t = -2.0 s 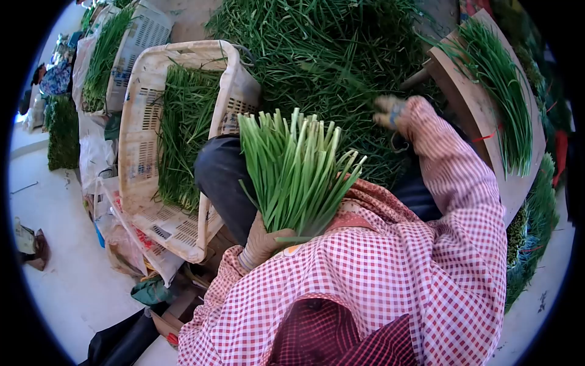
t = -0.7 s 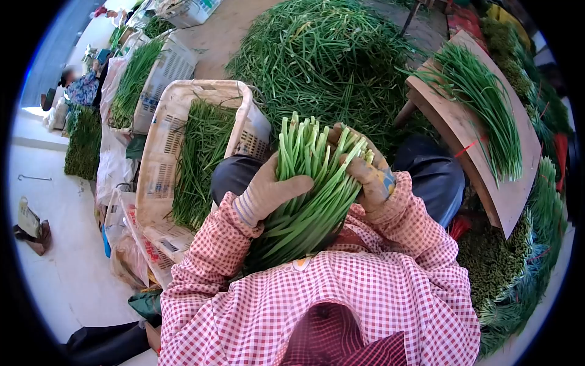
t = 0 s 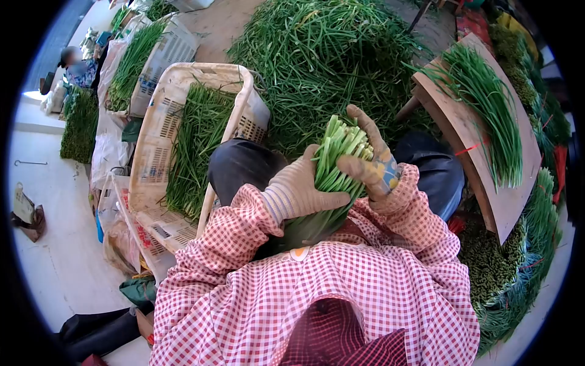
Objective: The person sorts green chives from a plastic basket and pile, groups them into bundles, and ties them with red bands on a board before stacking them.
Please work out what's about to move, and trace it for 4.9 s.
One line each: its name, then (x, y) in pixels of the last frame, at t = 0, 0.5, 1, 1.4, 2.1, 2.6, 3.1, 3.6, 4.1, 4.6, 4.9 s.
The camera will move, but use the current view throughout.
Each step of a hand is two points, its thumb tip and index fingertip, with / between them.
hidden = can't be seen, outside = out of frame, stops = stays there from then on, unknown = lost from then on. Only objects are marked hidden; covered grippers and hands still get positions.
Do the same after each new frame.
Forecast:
bunch of green chives: (331, 178) (361, 181) (375, 106) (340, 137) (305, 121) (430, 160) hidden (556, 188) (496, 178) (402, 112) (382, 112)
left hand: (345, 201)/(324, 151) (359, 210)/(338, 155) (235, 165)/(216, 133) (358, 219)/(383, 207) (296, 155)/(339, 161) (397, 246)/(431, 208) (523, 245)/(540, 226) (531, 214)/(539, 198) (516, 163)/(515, 158) (393, 90)/(416, 74) (369, 76)/(392, 70)
right hand: (348, 159)/(351, 108) (364, 144)/(369, 118) (381, 57)/(387, 33) (353, 82)/(354, 68) (321, 211)/(306, 204) (434, 230)/(427, 182) unknown

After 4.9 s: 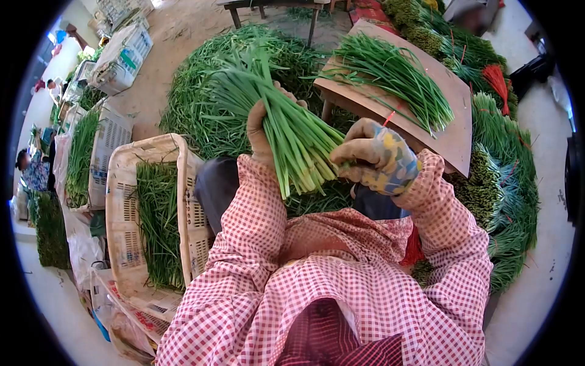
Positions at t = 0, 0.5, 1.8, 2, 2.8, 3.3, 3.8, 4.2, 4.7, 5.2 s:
bunch of green chives: (282, 124) (263, 119) (250, 101) (252, 101) (275, 115) (268, 112) (364, 176) (389, 193) stops
left hand: (259, 101)/(277, 88) (251, 102)/(266, 89) (264, 111)/(271, 98) (263, 109)/(270, 96) (299, 122)/(303, 112) (308, 123)/(312, 111) (364, 249)/(382, 233) (292, 168)/(293, 177) (356, 175)/(349, 163) (343, 163)/(341, 152)
right hand: (347, 172)/(336, 155) (327, 191)/(337, 171) (291, 171)/(311, 122) (285, 163)/(299, 121) (324, 139)/(316, 104) (336, 128)/(316, 100) (431, 200)/(423, 170) (433, 233)/(441, 208) (428, 227)/(440, 207) (429, 226)/(440, 203)

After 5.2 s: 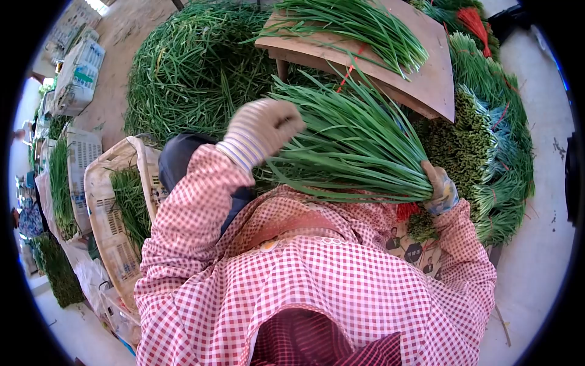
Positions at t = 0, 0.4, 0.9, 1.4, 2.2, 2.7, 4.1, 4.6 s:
bunch of green chives: (361, 148) (359, 150) (343, 149) (271, 93) (352, 9) (358, 11) (348, 13) (353, 10)
left hand: (297, 126)/(293, 113) (326, 150)/(325, 140) (293, 95)/(298, 83) (358, 164)/(390, 127) outside (387, 56)/(420, 34) (385, 56)/(389, 26) (378, 44)/(396, 28)
right hand: (417, 182)/(425, 157) (413, 181)/(420, 155) (421, 179)/(412, 155) (361, 111)/(328, 68) (404, 47)/(400, 26) (394, 64)/(393, 42) (389, 51)/(396, 41) (394, 53)/(398, 38)

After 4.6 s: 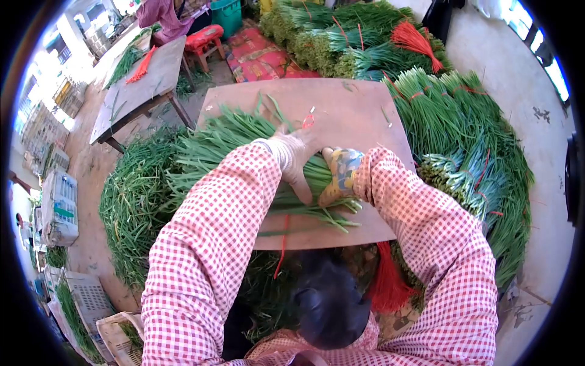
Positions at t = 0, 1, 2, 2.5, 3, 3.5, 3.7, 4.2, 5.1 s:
bunch of green chives: (261, 157) (258, 176) (260, 177) (263, 176) (268, 178) (266, 178) (267, 183) (264, 185) (238, 185)
red tie band: (282, 247) (282, 247) (286, 245) (318, 177) (318, 177) (318, 177) (318, 177) (316, 240) (334, 179)
left hand: (302, 201)/(324, 146) (310, 216)/(309, 161) (310, 208)/(309, 162) (309, 212)/(313, 160) (308, 211)/(310, 164) (306, 219)/(310, 161) (305, 215)/(309, 159) (307, 215)/(308, 160) (308, 220)/(306, 168)
right hand: (326, 202)/(329, 161) (321, 174)/(313, 145) (307, 206)/(311, 195) (324, 147)/(325, 143) (371, 236)/(371, 224) (312, 218)/(313, 206) (300, 252)/(295, 238) (323, 265)/(320, 259) (330, 166)/(337, 161)

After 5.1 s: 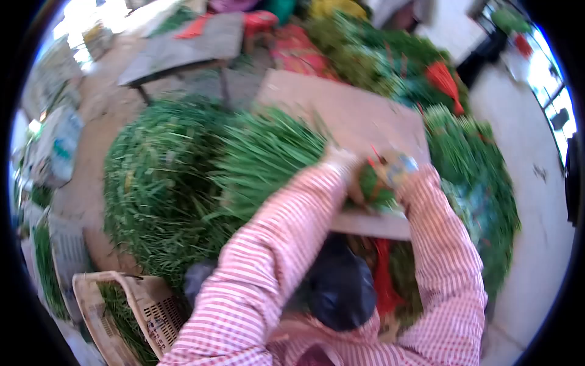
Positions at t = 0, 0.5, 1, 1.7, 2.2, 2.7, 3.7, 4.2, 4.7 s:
bunch of green chives: (292, 163) (286, 161) (295, 159) (306, 164) (310, 167) (311, 170) (320, 170) (325, 170) (341, 166)
red tie band: (376, 178) (374, 174) (371, 170) (365, 169) (367, 174) (365, 184) (362, 202) (370, 196) (366, 190)
left hand: (357, 205)/(358, 163) (375, 167)/(370, 156) (368, 160)/(364, 157) (361, 150)/(352, 147) (363, 162)/(361, 154) (357, 215)/(364, 157) unknown
right hand: (377, 167)/(380, 164) (376, 160)/(376, 159) (370, 156)/(370, 154) (365, 169)/(367, 143) (365, 160)/(368, 144) (368, 159)/(365, 159) (357, 236)/(355, 237) (392, 187)/(394, 168) (365, 203)/(368, 187)

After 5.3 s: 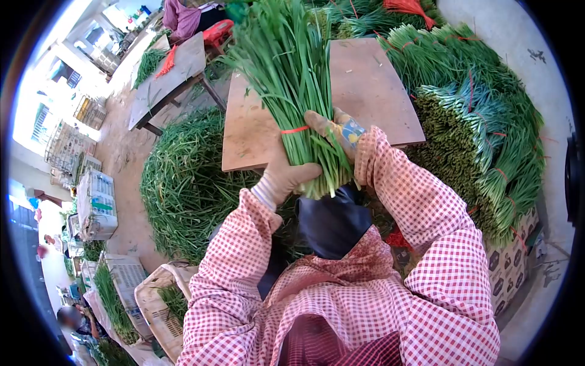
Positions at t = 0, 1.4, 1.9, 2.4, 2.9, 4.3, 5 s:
bunch of green chives: (292, 101) (265, 125) (267, 128) (267, 132) (266, 133) (267, 137) (190, 261)
red tie band: (294, 131) (295, 115) (295, 115) (295, 115) (295, 115) (309, 147) (214, 241)
left hand: (318, 164)/(305, 129) (298, 166)/(296, 147) (295, 143)/(285, 100) (299, 147)/(292, 105) (302, 151)/(293, 107) (304, 143)/(295, 118) (216, 261)/(214, 244)
right hand: (310, 113)/(305, 114) (299, 90)/(298, 78) (332, 117)/(322, 105) (419, 120)/(422, 115) outside (313, 188)/(311, 177) (244, 255)/(245, 242)

